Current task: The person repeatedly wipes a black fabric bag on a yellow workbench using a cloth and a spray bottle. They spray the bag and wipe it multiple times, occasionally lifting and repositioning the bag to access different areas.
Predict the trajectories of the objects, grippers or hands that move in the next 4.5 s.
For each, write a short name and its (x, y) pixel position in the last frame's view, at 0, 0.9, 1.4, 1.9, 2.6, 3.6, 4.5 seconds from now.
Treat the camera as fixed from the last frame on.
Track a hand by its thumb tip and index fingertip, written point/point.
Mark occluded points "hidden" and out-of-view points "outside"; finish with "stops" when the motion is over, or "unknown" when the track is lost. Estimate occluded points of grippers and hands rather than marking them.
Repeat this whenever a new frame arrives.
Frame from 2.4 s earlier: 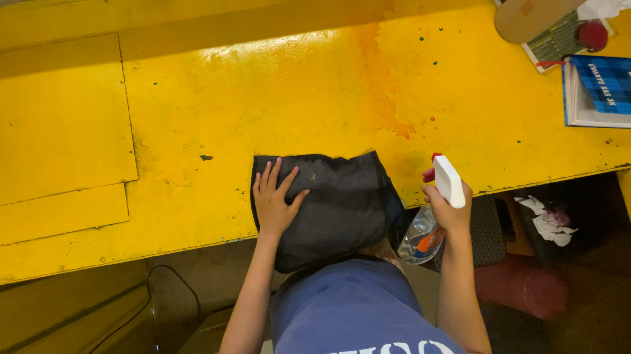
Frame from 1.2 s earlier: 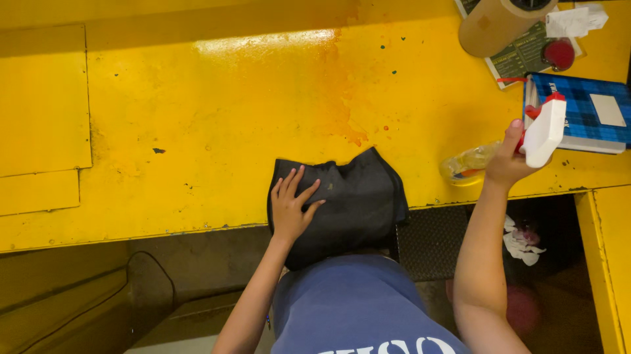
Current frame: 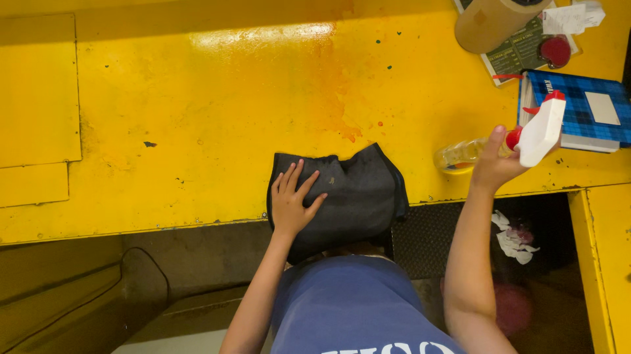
black folded cloth: (337, 205) (337, 196) (336, 189) (336, 188) (336, 150) (339, 172) (341, 197)
left hand: (324, 194)/(316, 172) (322, 184)/(310, 159) (329, 179)/(312, 151) (327, 163)/(310, 136) (326, 111)/(315, 81) (321, 146)/(310, 120) (337, 209)/(332, 182)
right hand: (506, 124)/(560, 121) (397, 163)/(410, 156) (333, 187)/(348, 157) (332, 169)/(345, 139) (326, 113)/(340, 78) (338, 141)/(347, 114) (348, 198)/(366, 168)

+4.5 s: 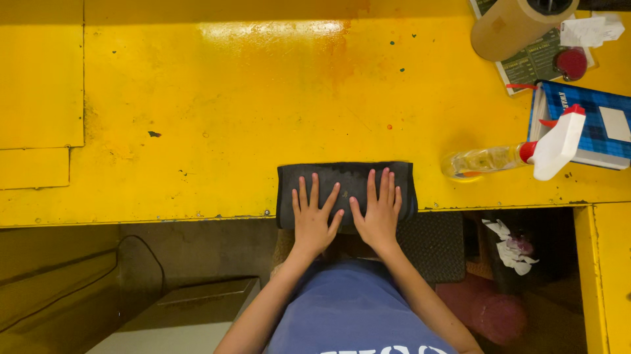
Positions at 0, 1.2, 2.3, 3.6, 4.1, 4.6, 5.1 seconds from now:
black folded cloth: (346, 199) (361, 149) (355, 193) (359, 185) (360, 154) stops
left hand: (341, 211)/(337, 183) (344, 120)/(333, 91) (339, 187)/(333, 162) (342, 164)/(332, 139) (339, 128)/(332, 101) (348, 114)/(342, 86) (353, 125)/(348, 96)
right hand: (352, 200)/(373, 171) (366, 103)/(380, 73) (377, 193)/(391, 171) (372, 148)/(389, 125) (365, 108)/(385, 80) (357, 99)/(359, 70) (357, 119)/(361, 91)

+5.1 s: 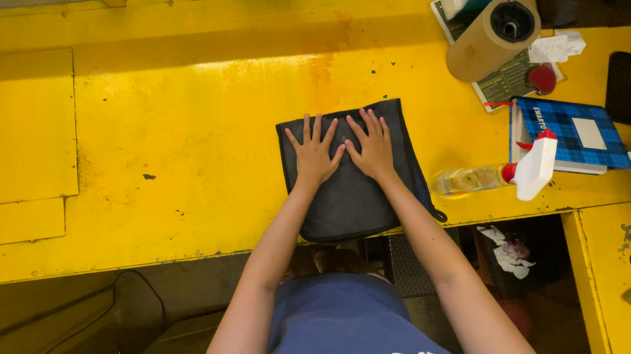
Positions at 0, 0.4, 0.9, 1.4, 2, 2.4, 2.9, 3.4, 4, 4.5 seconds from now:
black folded cloth: (351, 173) (348, 197) (341, 224) (342, 227) (342, 205) (341, 176) (342, 166) (342, 177) (341, 206) (337, 217)
left hand: (343, 147)/(335, 120) (341, 171)/(334, 146) (344, 235)/(336, 207) (346, 243)/(333, 214) (341, 178)/(329, 152) (340, 147)/(328, 122) (340, 131)/(320, 105) (331, 148)/(318, 122) (330, 191)/(318, 165) (329, 233)/(318, 207)
right hand: (345, 142)/(347, 115) (345, 168)/(349, 145) (344, 237)/(351, 207) (345, 240)/(351, 210) (339, 176)/(346, 147) (337, 145)/(343, 116) (335, 130)/(352, 96) (339, 145)/(353, 114) (344, 190)/(357, 161) (346, 228)/(357, 197)

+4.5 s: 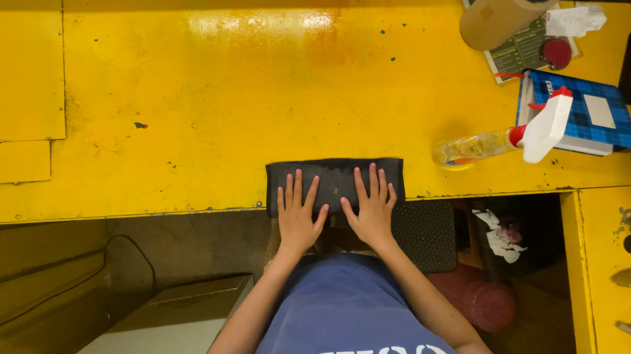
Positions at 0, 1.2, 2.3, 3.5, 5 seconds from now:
black folded cloth: (335, 189) (333, 181) (347, 82) (347, 40) (335, 185)
left hand: (326, 205)/(316, 177) (326, 165)/(316, 140) (343, 45)/(332, 16) outside (335, 176)/(336, 150)
right hand: (343, 201)/(357, 170) (338, 164)/(352, 134) (349, 46)/(368, 11) outside (342, 175)/(346, 148)

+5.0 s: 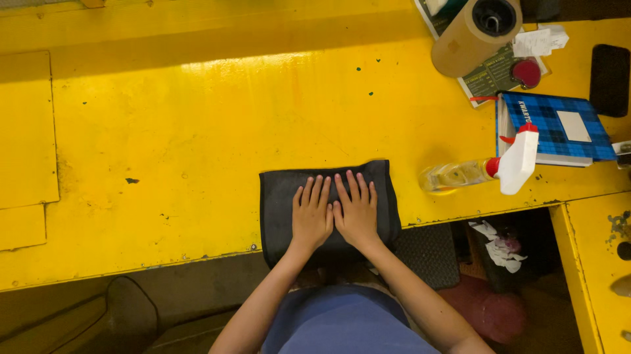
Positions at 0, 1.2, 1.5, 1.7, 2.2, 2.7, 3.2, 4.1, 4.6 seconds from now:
black folded cloth: (329, 214) (327, 213) (322, 198) (319, 182) (316, 140) (312, 91) (310, 74) (313, 120) (313, 194)
right hand: (336, 203)/(337, 177) (327, 186)/(335, 159) (320, 163)/(328, 135) (318, 146)/(325, 119) (313, 105)/(320, 77) (306, 53)/(312, 21) (309, 28)/outside (315, 87)/(322, 57) (322, 166)/(328, 138)

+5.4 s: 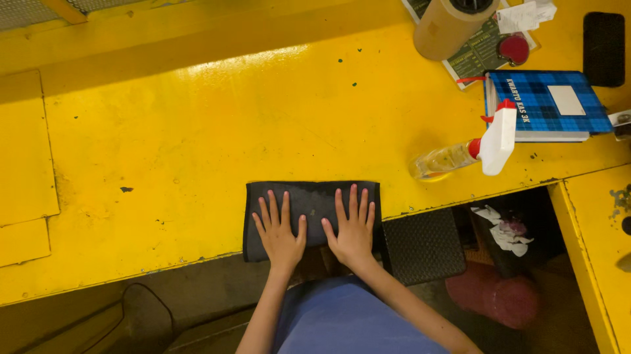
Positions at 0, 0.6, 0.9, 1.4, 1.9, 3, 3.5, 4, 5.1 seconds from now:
black folded cloth: (313, 218) (325, 194) (335, 151) (348, 100) (336, 69) (299, 121) (315, 195) stops
clear spray bottle with white and red trigger head: (463, 154) (463, 154) (463, 154) (463, 154) (463, 154) (463, 154) (463, 154) (463, 154) (368, 166)
left hand: (303, 217)/(285, 193) (317, 163)/(303, 139) (333, 117)/(322, 91) (348, 61)/(335, 33) (325, 33)/outside (274, 117)/(250, 92) (303, 174)/(274, 154) (307, 187)/(289, 163) (309, 187)/(293, 163)
right hand: (324, 221)/(339, 190) (336, 163)/(355, 139) (349, 120)/(369, 96) (359, 63)/(382, 38) (336, 29)/outside (288, 94)/(291, 60) (309, 173)/(322, 137) (449, 165)/(505, 165) (339, 150)/(342, 138)

